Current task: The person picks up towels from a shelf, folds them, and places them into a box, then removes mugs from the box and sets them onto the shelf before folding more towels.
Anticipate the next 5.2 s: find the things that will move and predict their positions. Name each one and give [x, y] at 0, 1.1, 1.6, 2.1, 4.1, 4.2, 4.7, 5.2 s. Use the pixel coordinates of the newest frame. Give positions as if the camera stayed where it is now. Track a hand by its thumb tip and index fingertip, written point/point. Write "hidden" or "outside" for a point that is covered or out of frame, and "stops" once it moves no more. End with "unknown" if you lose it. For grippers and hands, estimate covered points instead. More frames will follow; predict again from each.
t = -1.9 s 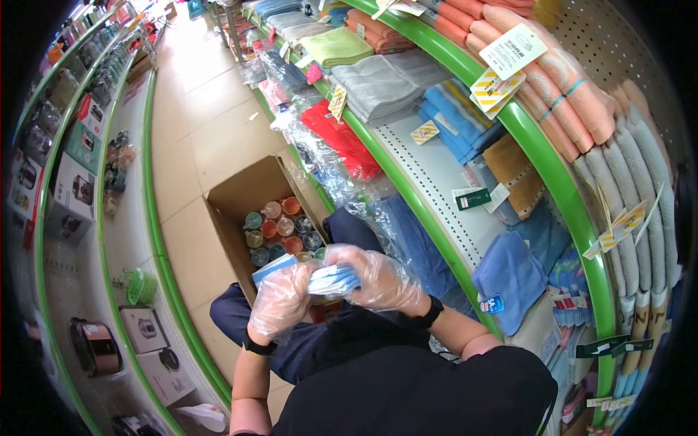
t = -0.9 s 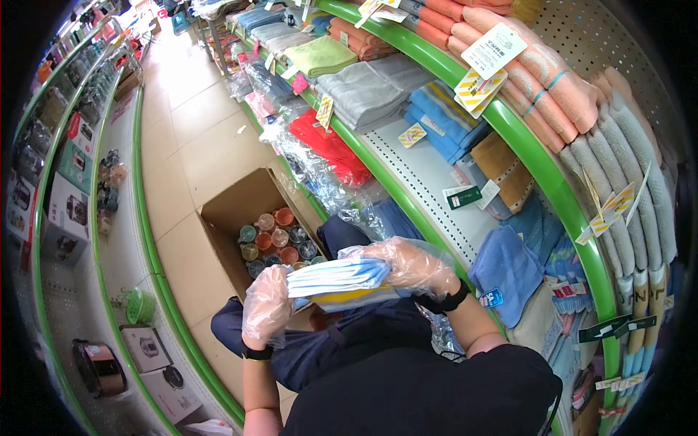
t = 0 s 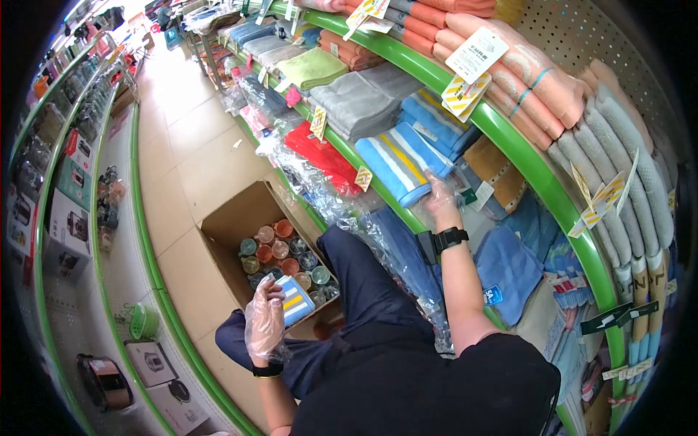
blue, white and yellow striped folded towels: [404, 162] [390, 153] [390, 153] [390, 153] [366, 168] [349, 192] [301, 295] [317, 296]
blue, white and yellow striped folded towels: [292, 301] [292, 301] [283, 300] [282, 295] [263, 302] stops
left hand: [278, 296]/[272, 281] [233, 305]/[224, 299] [280, 304]/[276, 306] [276, 326]/[274, 323] [275, 246]/[299, 247] [272, 236]/[322, 237] [264, 303]/[280, 283] [287, 313]/[289, 293]
right hand: [423, 170]/[422, 168] [383, 177]/[398, 155] [349, 217]/[349, 195] [307, 296]/[294, 273] [393, 203]/[388, 177] [376, 227]/[366, 205] [337, 306]/[327, 285] [339, 284]/[331, 271]

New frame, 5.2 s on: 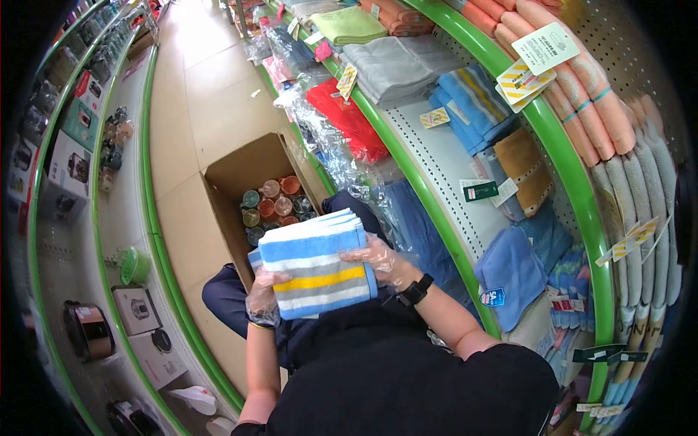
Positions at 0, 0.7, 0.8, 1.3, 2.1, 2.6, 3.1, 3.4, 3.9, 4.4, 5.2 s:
blue, white and yellow striped folded towels: [317, 265] [310, 252] [293, 245] [282, 266] [277, 264] [235, 150] stops
open cardboard box: [267, 201] [267, 201] [267, 201] [267, 201] [267, 201] [267, 212] [260, 183] [252, 160] [243, 130] [233, 101] [228, 89]
red plastic stool: [315, 297] [315, 297] [315, 297] [315, 297] [315, 297] [315, 297] [315, 297] [325, 292] [310, 272] [270, 238] [258, 199]
left hand: [282, 278]/[287, 256] [269, 256]/[265, 251] [253, 250]/[249, 248] [258, 266]/[246, 260] [281, 279]/[274, 271] [273, 297]/[264, 295] [260, 264]/[250, 262] [333, 300]/[330, 304] [315, 274]/[313, 280] [280, 244]/[276, 252] [254, 206]/[255, 210]
right hand: [343, 256]/[336, 240] [314, 257]/[312, 241] [299, 247]/[299, 236] [296, 262]/[297, 260] [308, 278]/[313, 275] [300, 279]/[302, 279] [287, 243]/[288, 244] [276, 217]/[278, 216] [265, 191]/[266, 192] [251, 151]/[253, 152] [245, 132]/[246, 132]

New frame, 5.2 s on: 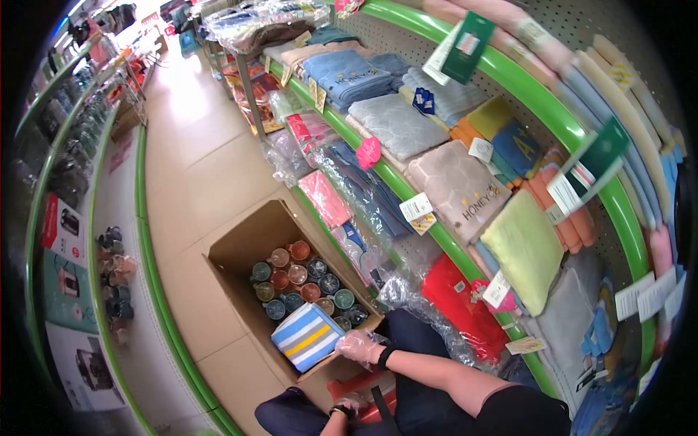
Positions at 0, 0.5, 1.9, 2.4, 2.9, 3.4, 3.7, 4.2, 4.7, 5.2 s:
open cardboard box: [292, 286] [297, 299] stops
red plastic stool: [363, 398] [386, 408] stops
light grey folded towels: [566, 324] [566, 324] [566, 324] [569, 311] [455, 433] [389, 429] [397, 433] [385, 428] [390, 426] [400, 419]
left hand: [362, 406]/[359, 404] [377, 413]/[368, 403] [352, 364]/[350, 365] [364, 379]/[357, 375] outside/[430, 401] outside/[358, 420] outside/[367, 425] outside/[346, 435] [360, 435]/outside [363, 435]/[364, 432]
right hand: [342, 350]/[344, 350] [349, 369]/[345, 360] [557, 357]/[568, 332] [568, 348]/[575, 327] outside outside/[448, 401] [425, 428]/[414, 397] [406, 423]/[400, 409] [406, 413]/[399, 402] [412, 410]/[407, 394]

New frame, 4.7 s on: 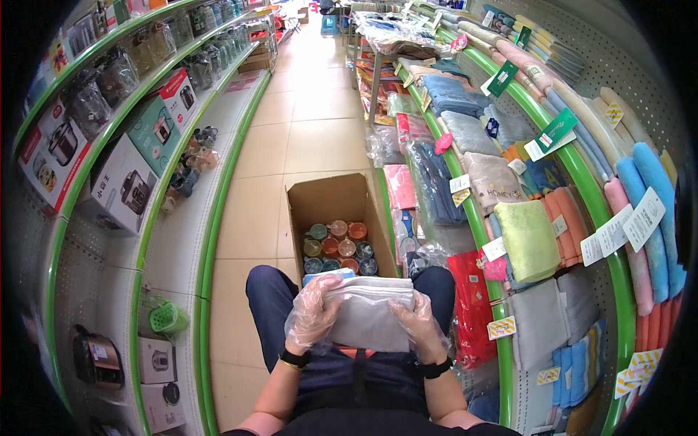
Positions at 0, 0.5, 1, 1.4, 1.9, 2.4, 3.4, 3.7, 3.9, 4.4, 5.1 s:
light grey folded towels: [369, 312] [379, 314] [371, 314] [374, 329] [362, 314] [347, 309] [330, 288] [334, 289] [339, 288] [354, 296] [354, 296]
left hand: [344, 297]/[341, 284] [342, 307]/[348, 297] [334, 299]/[339, 293] [336, 325]/[347, 321] [335, 317]/[334, 301] [325, 305]/[323, 291] [318, 295]/[310, 288] [318, 299]/[316, 302] [321, 296]/[320, 296] [358, 289]/[357, 270] [523, 315]/[523, 312]
right hand: [389, 303]/[388, 294] [394, 304]/[397, 292] [389, 322]/[395, 296] [396, 331]/[403, 321] [380, 293]/[384, 283] [370, 315]/[364, 301] [353, 298]/[356, 299] [386, 296]/[388, 282] [506, 331]/[513, 324] [538, 348]/[540, 356] [539, 350]/[539, 355]

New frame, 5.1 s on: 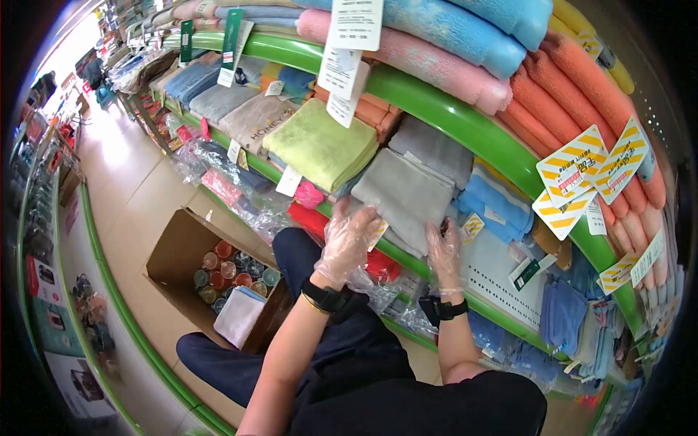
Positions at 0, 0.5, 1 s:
light grey folded towels: [401, 198] [406, 211] [276, 272]
left hand: [369, 213]/[369, 209] [398, 213]/[395, 200] [266, 311]/[251, 285]
right hand: [428, 223]/[436, 224] [452, 226]/[453, 224] [337, 269]/[312, 261]

